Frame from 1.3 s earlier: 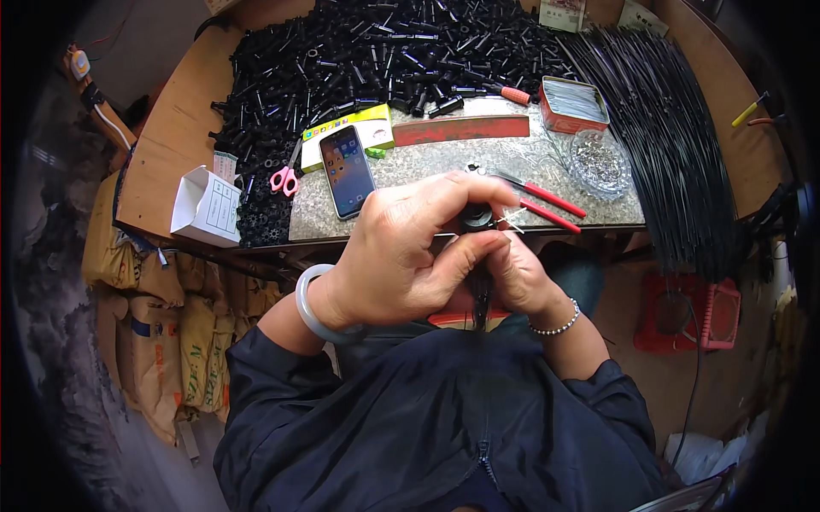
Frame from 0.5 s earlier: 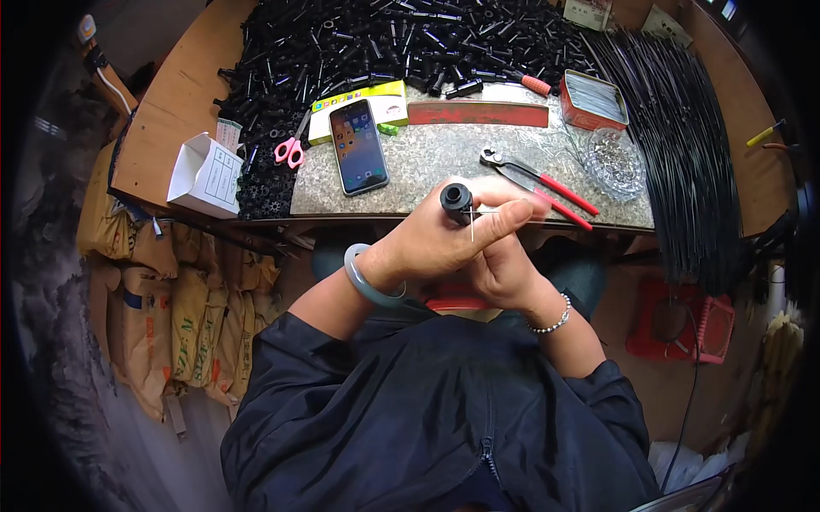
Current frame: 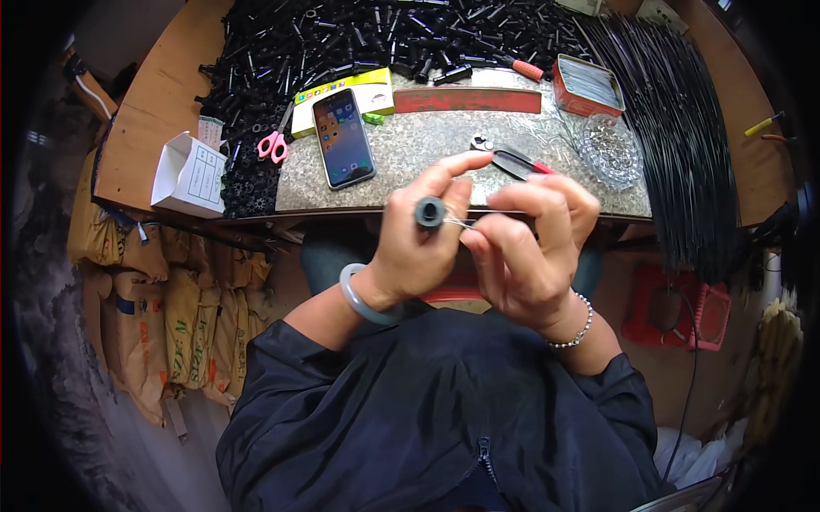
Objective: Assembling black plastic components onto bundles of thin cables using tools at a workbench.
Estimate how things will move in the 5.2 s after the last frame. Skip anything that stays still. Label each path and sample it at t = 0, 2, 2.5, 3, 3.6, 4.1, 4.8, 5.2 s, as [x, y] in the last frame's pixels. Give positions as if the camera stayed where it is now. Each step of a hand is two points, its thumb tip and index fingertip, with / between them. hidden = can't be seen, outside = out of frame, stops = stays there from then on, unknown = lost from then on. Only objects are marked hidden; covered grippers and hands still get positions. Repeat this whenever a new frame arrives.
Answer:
black rib assembly with plastic cap: [429, 216] [417, 211] [427, 221] [429, 222] [413, 217] [447, 217] [458, 222] [487, 236]
red-handled pliers: [515, 161] [497, 250] [497, 286] [495, 257] [592, 132] [586, 128] [601, 126] [648, 177]
left hand: [463, 178]/[476, 160] [459, 182]/[475, 176] [470, 193]/[486, 182] [474, 197]/[486, 184] [460, 188]/[473, 175] [491, 193]/[506, 182] [504, 199]/[517, 187] [529, 214]/[539, 204]
right hand: [467, 237]/[493, 219] [541, 287]/[540, 241] [526, 364]/[502, 324] [530, 294]/[506, 254] [615, 158]/[618, 149] [611, 145]/[615, 140] [615, 141]/[625, 143] [575, 189]/[568, 191]

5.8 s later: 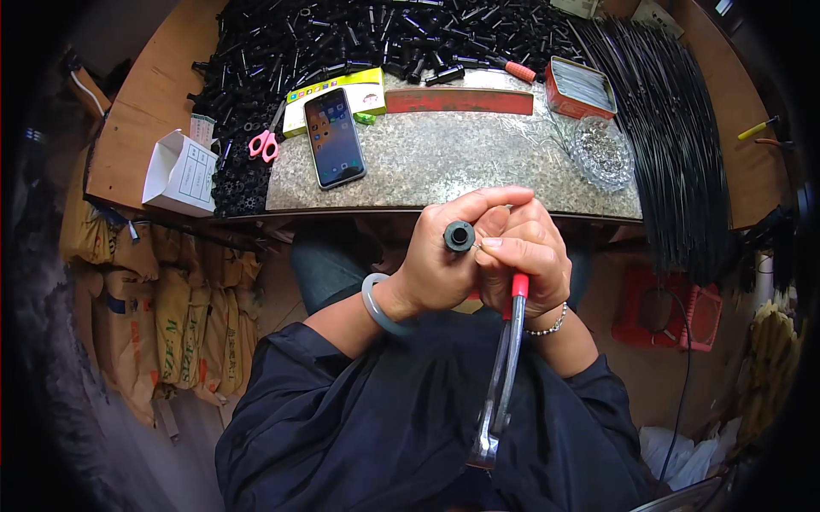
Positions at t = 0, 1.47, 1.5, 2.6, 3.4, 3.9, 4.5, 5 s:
black rib assembly with plastic cap: [459, 238] [399, 199] [399, 196] [419, 186] [496, 159] [301, 317] hidden hidden
red-handled pliers: [504, 358] [512, 218] [507, 228] [511, 227] [537, 169] [538, 168] [540, 176] [540, 176]
left hand: [506, 220]/[521, 194] [448, 167]/[465, 139] [449, 166]/[466, 140] [457, 159]/[473, 175] [450, 256]/[440, 227] [321, 368]/[301, 351] [315, 263]/[313, 250] [404, 280]/[408, 261]
right hand: [464, 257]/[489, 242] [519, 281]/[497, 235] [519, 286]/[496, 242] [533, 277]/[555, 266] [549, 190]/[557, 155] [538, 194]/[545, 168] [655, 164]/[667, 163] [663, 144]/[666, 146]

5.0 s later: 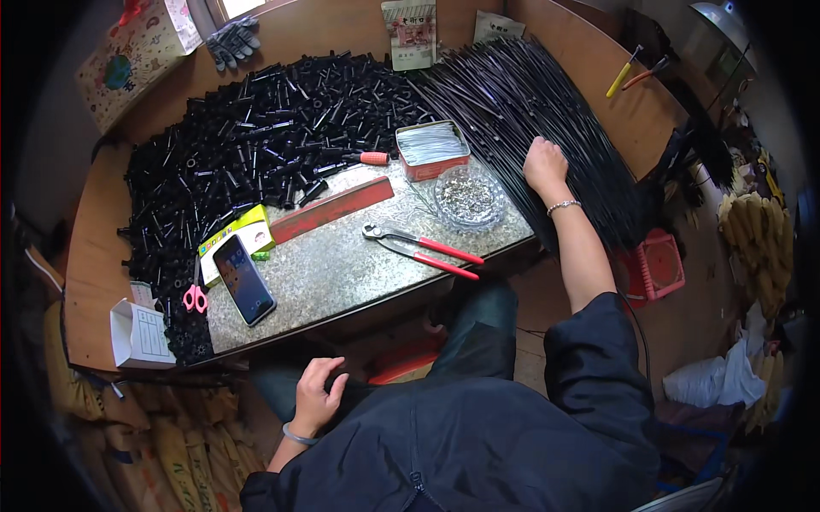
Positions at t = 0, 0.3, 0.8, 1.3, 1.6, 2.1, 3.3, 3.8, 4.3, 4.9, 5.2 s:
bundle of thin black ribs: hidden hidden [552, 114] [611, 84] [558, 116] [306, 194] [301, 225] [298, 233] [353, 230] [356, 284] [361, 300]
right hand: [535, 149]/[539, 148] [547, 140]/[553, 143] [577, 130]/[589, 137] [622, 105]/[635, 120] [551, 131]/[537, 113] [421, 329]/[388, 274] [456, 218]/[435, 191] [421, 347]/[408, 343] [448, 346]/[441, 350] [396, 322]/[395, 309] [417, 247]/[422, 239]

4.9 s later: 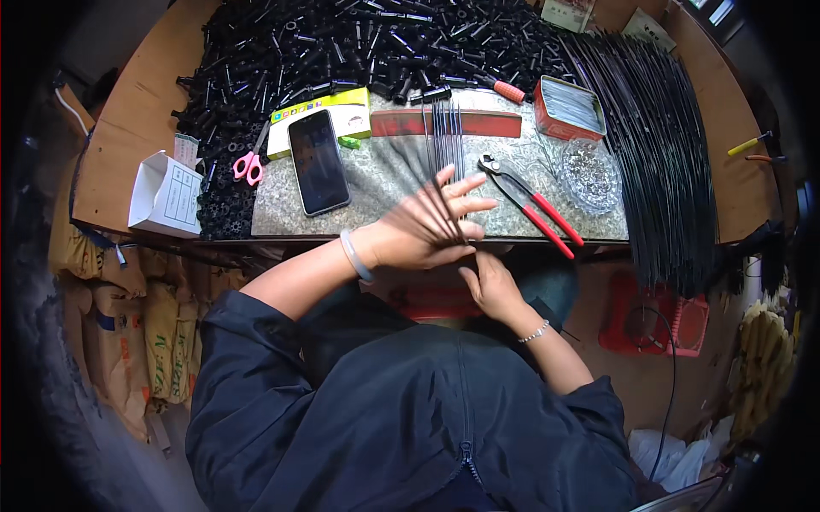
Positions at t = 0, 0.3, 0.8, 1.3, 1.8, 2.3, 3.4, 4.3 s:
bundle of thin black ribs: [445, 211] [446, 231] [451, 233] stops
thin silver wire: hidden hidden hidden [480, 100] [458, 112] stops
left hand: [464, 251]/[480, 238] [446, 253]/[490, 249] [451, 245]/[495, 247] unknown
right hand: [466, 267]/[468, 253] [534, 202]/[539, 196] [564, 110]/[568, 106] [492, 103]/[496, 100] [471, 111]/[470, 105] [465, 108]/[472, 109] [463, 108]/[454, 104] [472, 110]/[445, 106]

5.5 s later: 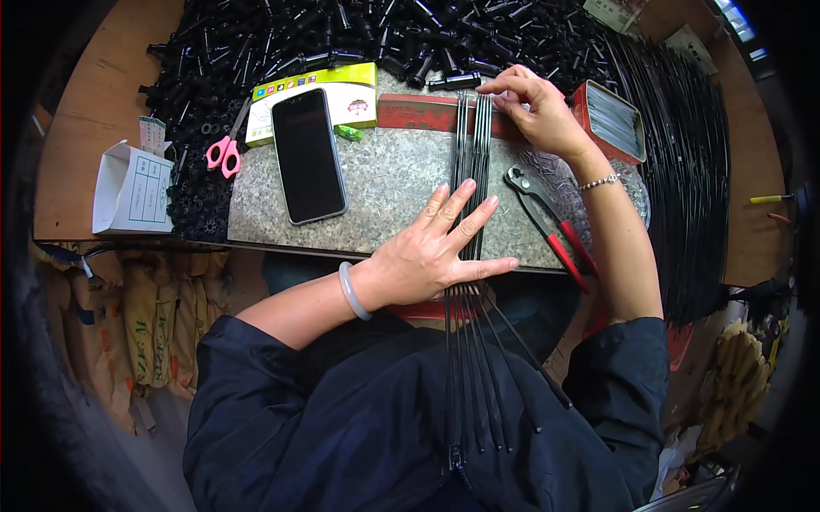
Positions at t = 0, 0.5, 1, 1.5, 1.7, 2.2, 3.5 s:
right hand: [500, 101]/[480, 94] [502, 106]/[473, 97] [501, 102]/[477, 93] [501, 102]/[478, 95] [497, 100]/[474, 78] [602, 126]/[608, 124] [491, 95]/[495, 99]

